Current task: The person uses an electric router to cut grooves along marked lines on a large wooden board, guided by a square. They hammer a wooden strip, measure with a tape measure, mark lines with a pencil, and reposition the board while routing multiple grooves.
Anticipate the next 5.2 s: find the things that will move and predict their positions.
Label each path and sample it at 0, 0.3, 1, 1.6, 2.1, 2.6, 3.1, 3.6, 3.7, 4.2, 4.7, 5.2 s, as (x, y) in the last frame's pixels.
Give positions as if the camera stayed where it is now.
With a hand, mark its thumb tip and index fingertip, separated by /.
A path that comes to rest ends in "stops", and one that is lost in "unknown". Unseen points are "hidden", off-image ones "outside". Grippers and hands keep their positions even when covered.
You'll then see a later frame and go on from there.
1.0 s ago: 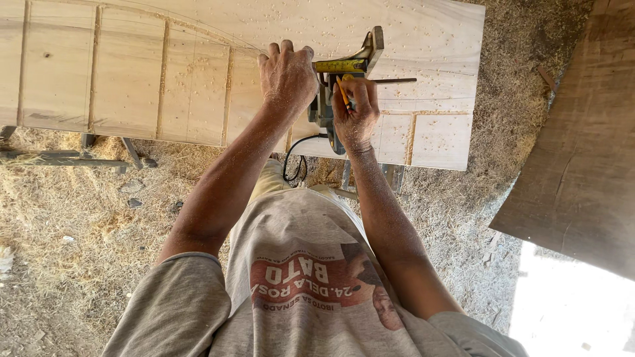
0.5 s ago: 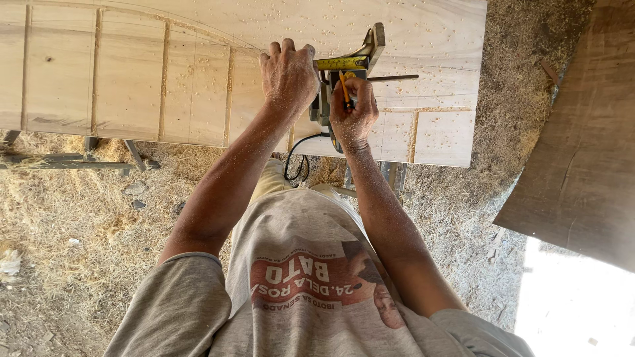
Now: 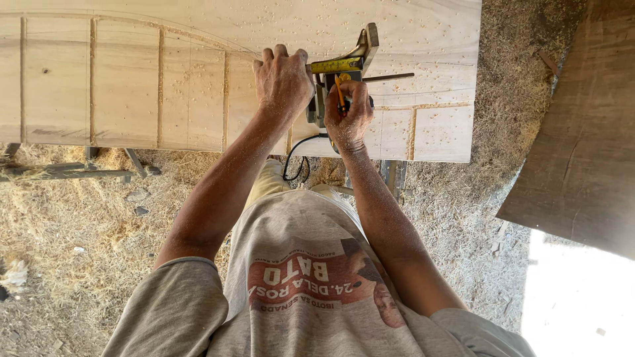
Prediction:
orange pencil: (340, 94) (340, 92) (339, 94) (336, 93) (335, 94) (334, 94) (333, 95) (332, 92) (332, 91) (330, 88) stops
left hand: (307, 68)/(300, 60) (307, 65)/(299, 60) (305, 68)/(298, 65) (304, 71)/(297, 65) (303, 70)/(296, 66) (305, 70)/(294, 65) (309, 74)/(292, 63) (310, 71)/(293, 60) (309, 71)/(293, 60) (308, 69)/(291, 56) (305, 66)/(289, 54) (305, 64)/(288, 51)
right hand: (336, 87)/(344, 90) (334, 87)/(343, 88) (333, 85)/(339, 86) (331, 86)/(336, 86) (330, 89)/(335, 88) (329, 88)/(335, 88) (328, 88)/(334, 90) (327, 86)/(334, 88) (326, 85)/(333, 88) (324, 83)/(330, 84) stops

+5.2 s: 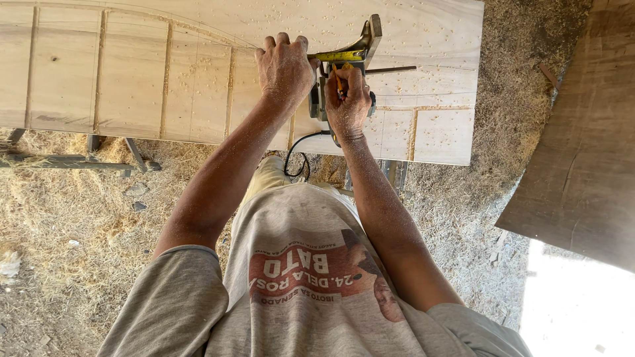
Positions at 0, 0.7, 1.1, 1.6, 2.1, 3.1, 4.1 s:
yellow tape measure with teal case: (312, 58) (312, 57) (311, 58) (295, 50) (296, 63) (318, 72) (315, 67)
orange pencil: (339, 81) (340, 81) (338, 83) (337, 84) (339, 85) (340, 97) (341, 94)
left hand: (316, 61)/(300, 47) (316, 59)/(300, 45) (312, 60)/(299, 50) (303, 53)/(291, 45) (303, 68)/(293, 62) (309, 78)/(307, 68) (307, 74)/(304, 65)
right hand: (333, 76)/(340, 76) (335, 75)/(341, 76) (334, 76)/(339, 78) (331, 77)/(339, 81) (332, 78)/(339, 81) (337, 94)/(340, 92) (337, 89)/(343, 88)

